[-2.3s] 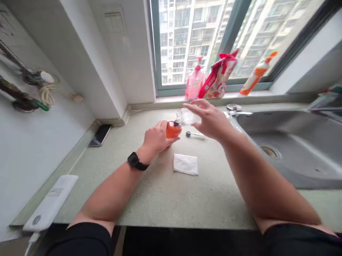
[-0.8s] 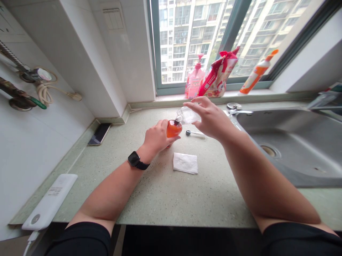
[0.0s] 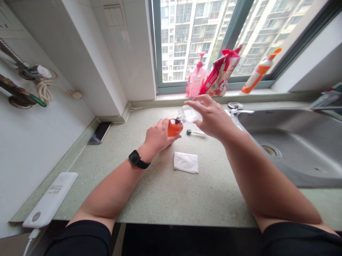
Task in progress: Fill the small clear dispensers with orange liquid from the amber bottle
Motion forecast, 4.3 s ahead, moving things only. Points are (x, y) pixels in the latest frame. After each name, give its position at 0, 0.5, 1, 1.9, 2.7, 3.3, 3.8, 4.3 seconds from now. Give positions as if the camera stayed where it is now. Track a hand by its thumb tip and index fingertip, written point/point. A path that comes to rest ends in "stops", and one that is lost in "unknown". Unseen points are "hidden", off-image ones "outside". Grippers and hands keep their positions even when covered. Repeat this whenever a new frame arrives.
right hand: (197, 119)/(183, 104) (197, 118)/(183, 104) (197, 118)/(183, 103) (199, 117)/(183, 104) (199, 118)/(183, 103) (197, 119)/(184, 103) (189, 122)/(183, 103) (187, 122)/(182, 103)

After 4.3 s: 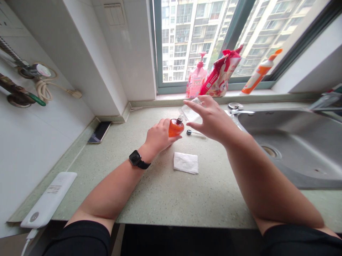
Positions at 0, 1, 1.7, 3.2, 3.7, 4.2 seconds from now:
right hand: (187, 123)/(183, 103) (188, 122)/(183, 101) (190, 122)/(186, 94) (190, 122)/(187, 92) (190, 121)/(185, 94) (189, 121)/(184, 92)

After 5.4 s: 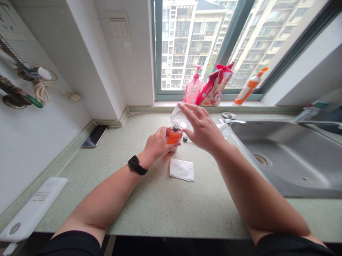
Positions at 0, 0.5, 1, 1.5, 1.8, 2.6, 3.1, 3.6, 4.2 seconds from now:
clear square dispenser bottle: (180, 117) (179, 118) (177, 118) (175, 119) (174, 119) stops
right hand: (185, 127)/(177, 103) (186, 127)/(174, 105) (186, 128)/(174, 106) (185, 129)/(170, 109) (184, 128)/(169, 109) (183, 128)/(167, 110) (184, 128)/(167, 111) stops

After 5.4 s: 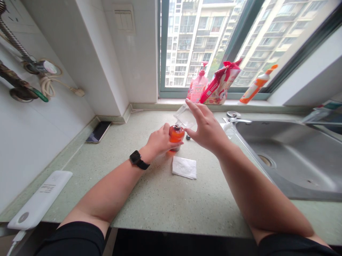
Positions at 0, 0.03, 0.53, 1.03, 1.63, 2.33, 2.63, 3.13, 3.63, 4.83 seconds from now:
amber bottle: (176, 137) (176, 137) (176, 137) (158, 125) (146, 128) stops
clear square dispenser bottle: (184, 116) (184, 116) (188, 117) (193, 113) (184, 117) (179, 135) (179, 134) (172, 137) (172, 141) (172, 146)
white pump head with tube: hidden hidden (200, 140) (200, 140) (200, 140) (200, 140) (200, 140) (200, 140) (205, 141) (191, 138)
left hand: (182, 144)/(171, 133) (181, 143)/(170, 133) (182, 144)/(170, 133) (163, 131)/(152, 122) (151, 131)/(139, 124) (184, 147)/(175, 129) (181, 142)/(174, 127) (172, 145)/(165, 132) (173, 148)/(167, 134) (177, 152)/(175, 135)
right hand: (186, 127)/(185, 99) (186, 127)/(184, 100) (187, 128)/(188, 107) (188, 123)/(197, 103) (182, 128)/(189, 111) (182, 137)/(187, 133) (182, 138)/(186, 131) (199, 137)/(200, 133) (203, 143)/(201, 140) (189, 142)/(188, 136)

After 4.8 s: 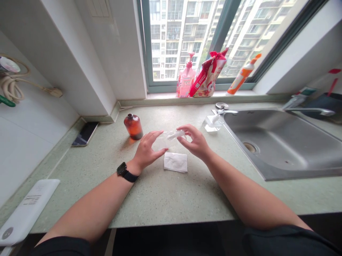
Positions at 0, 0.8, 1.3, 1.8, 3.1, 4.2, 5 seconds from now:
clear square dispenser bottle: (162, 142) (165, 145) (174, 155) (169, 142) (173, 148) (153, 129) (106, 131)
white pump head with tube: (180, 134) (175, 137) (177, 137) (167, 132) (174, 136) (151, 122) (103, 125)
left hand: (167, 148)/(164, 132) (170, 153)/(165, 136) (170, 153)/(172, 139) (166, 146)/(162, 133) (169, 151)/(167, 137) (156, 143)/(141, 123) (114, 133)/(96, 122)
right hand: (177, 137)/(176, 132) (172, 142)/(173, 130) (177, 142)/(172, 128) (188, 127)/(182, 122) (177, 137)/(173, 128) (184, 128)/(181, 123) (180, 130)/(179, 126)

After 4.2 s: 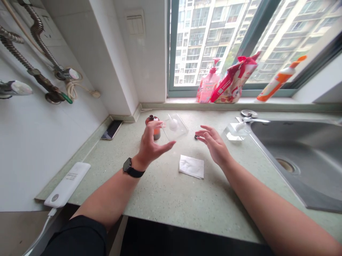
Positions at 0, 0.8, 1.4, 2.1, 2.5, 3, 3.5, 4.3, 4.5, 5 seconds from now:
clear square dispenser bottle: (175, 129) (129, 129) (135, 130) stops
white pump head with tube: (173, 123) (128, 123) stops
clear square dispenser with pump: (236, 132) (236, 132) (236, 132) (238, 130) (239, 127) (191, 142) (185, 148) (182, 149) (182, 149) (180, 147)
left hand: (175, 143)/(163, 124) (135, 131)/(122, 120) (145, 121)/(140, 113) (182, 159)/(167, 162) (181, 156)/(172, 161) (184, 154)/(181, 135) (184, 157)/(183, 139) (189, 160)/(181, 143) (188, 159)/(181, 143) (186, 156)/(179, 140)
right hand: (204, 132)/(200, 128) (200, 134)/(198, 131) (197, 137)/(197, 132) (233, 128)/(253, 122) (234, 126)/(251, 121) (191, 146)/(196, 131) (185, 158)/(186, 137) (183, 150)/(185, 145) (184, 150)/(185, 143) (192, 142)/(189, 133)

